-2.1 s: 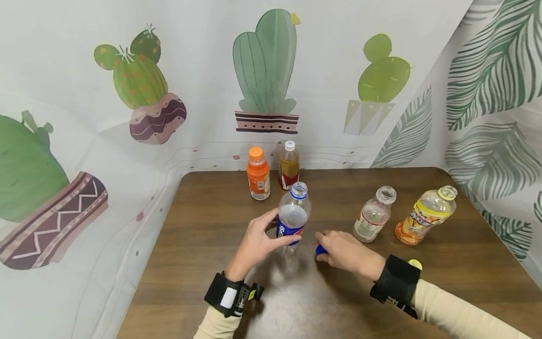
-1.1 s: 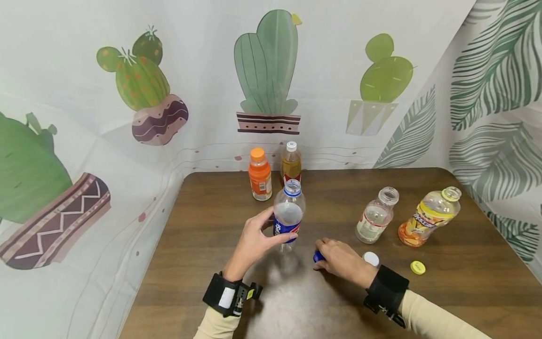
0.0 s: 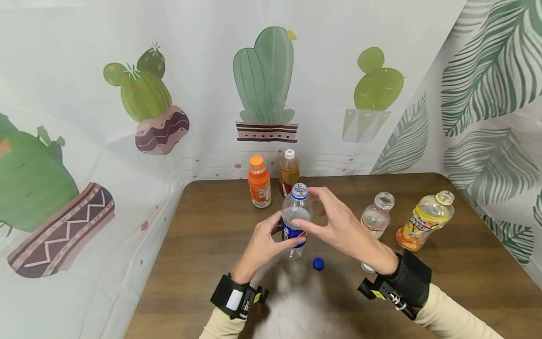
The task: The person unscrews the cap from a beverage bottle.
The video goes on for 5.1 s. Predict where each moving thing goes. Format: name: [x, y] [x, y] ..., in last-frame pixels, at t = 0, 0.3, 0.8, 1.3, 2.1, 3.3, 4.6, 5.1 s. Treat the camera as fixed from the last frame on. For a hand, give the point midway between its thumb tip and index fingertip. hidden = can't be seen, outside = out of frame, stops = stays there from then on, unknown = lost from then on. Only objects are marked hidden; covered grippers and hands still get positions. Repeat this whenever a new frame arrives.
clear Pepsi bottle with blue label: [296, 220] [298, 219] [312, 214] [319, 211] stops
bottle with gold and red label: [290, 174] [290, 174] [290, 174] [290, 174] [290, 174] [290, 174] [289, 169] [295, 140]
small white printed bottle cap: [290, 153] [290, 153] [290, 153] [290, 153] [290, 153] [290, 153] [288, 144] [296, 108]
left hand: [296, 226] [298, 225] [291, 220] [286, 219] [283, 219] [270, 219] [261, 223] [264, 222]
right hand: [296, 207] [295, 207] [309, 201] [317, 200] [319, 201] [287, 127] [282, 148] [288, 117]

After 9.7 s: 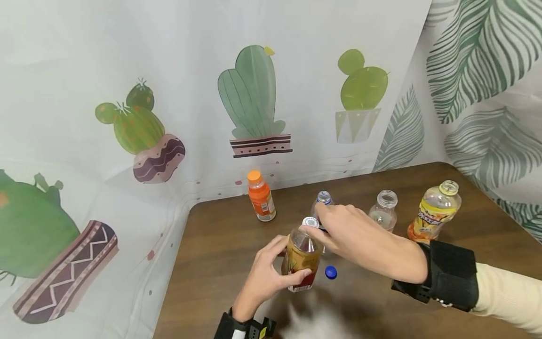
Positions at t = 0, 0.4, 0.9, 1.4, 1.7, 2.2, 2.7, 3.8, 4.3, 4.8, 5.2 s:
bottle with gold and red label: [303, 258] [305, 262] [307, 265] [309, 271] [309, 275] [312, 269] [309, 263] [307, 267] [311, 273] [309, 262] [307, 260]
small white printed bottle cap: [310, 223] [314, 228] [315, 232] [316, 239] [316, 246] [319, 235] [315, 230] [311, 234] [314, 249] [315, 229] [316, 228]
left hand: [301, 253] [304, 256] [307, 261] [308, 268] [309, 271] [309, 264] [307, 257] [305, 263] [309, 269] [308, 257] [307, 256]
right hand: [307, 230] [305, 230] [310, 235] [311, 243] [312, 251] [311, 237] [305, 230] [302, 241] [308, 253] [310, 228] [306, 229]

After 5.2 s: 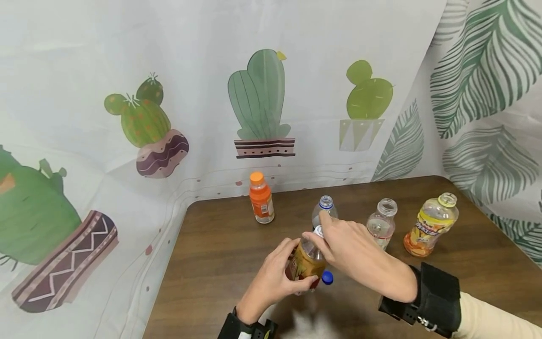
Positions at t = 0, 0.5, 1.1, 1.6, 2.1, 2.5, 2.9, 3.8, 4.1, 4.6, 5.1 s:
bottle with gold and red label: [308, 262] [308, 259] [311, 268] [315, 275] [312, 257] [309, 255] [310, 256] [313, 259] [312, 255] stops
small white printed bottle cap: [319, 231] [320, 228] [318, 238] [320, 248] [321, 226] [319, 226] [320, 227] [323, 230] [321, 225] [319, 223] [317, 221]
left hand: [308, 258] [307, 256] [310, 266] [313, 272] [309, 255] [309, 252] [309, 254] [311, 257] [309, 252] stops
right hand: [310, 231] [311, 228] [310, 244] [311, 253] [315, 232] [312, 228] [312, 231] [311, 229] [313, 225] [311, 226] [308, 226]

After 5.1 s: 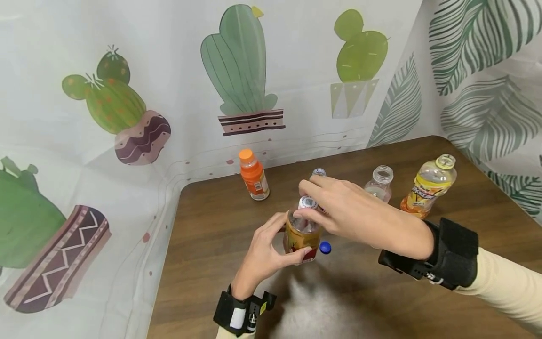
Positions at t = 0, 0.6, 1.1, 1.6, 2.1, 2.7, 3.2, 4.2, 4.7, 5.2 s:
bottle with gold and red label: [302, 234] [299, 237] [297, 235] [298, 236] [299, 238] [301, 240] [305, 239] [282, 235] [258, 227] [246, 221]
small white printed bottle cap: [307, 202] [302, 211] [300, 206] [302, 207] [302, 210] [305, 216] [309, 211] [293, 206] [289, 219] [282, 253]
left hand: [301, 230] [299, 235] [296, 234] [297, 234] [298, 236] [301, 238] [301, 237] [279, 234] [255, 228] [243, 223]
right hand: [298, 208] [295, 216] [298, 212] [297, 212] [296, 215] [298, 221] [302, 218] [286, 210] [284, 222] [280, 252]

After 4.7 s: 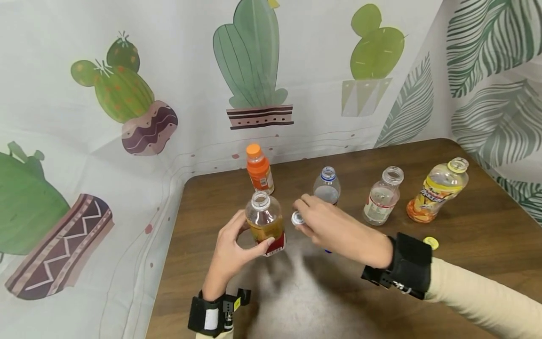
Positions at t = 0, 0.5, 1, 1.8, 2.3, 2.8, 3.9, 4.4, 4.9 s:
bottle with gold and red label: [266, 224] [254, 218] [252, 216] [263, 219] [271, 220] [278, 215] stops
small white printed bottle cap: [298, 218] [287, 250] [286, 260] stops
left hand: [263, 225] [251, 219] [249, 216] [258, 218] [265, 219] [254, 215] [240, 216] [238, 212] [233, 216]
right hand: [293, 220] [285, 249] [283, 258] [270, 211] [261, 212] [268, 206] [274, 188] [257, 137] [245, 156]

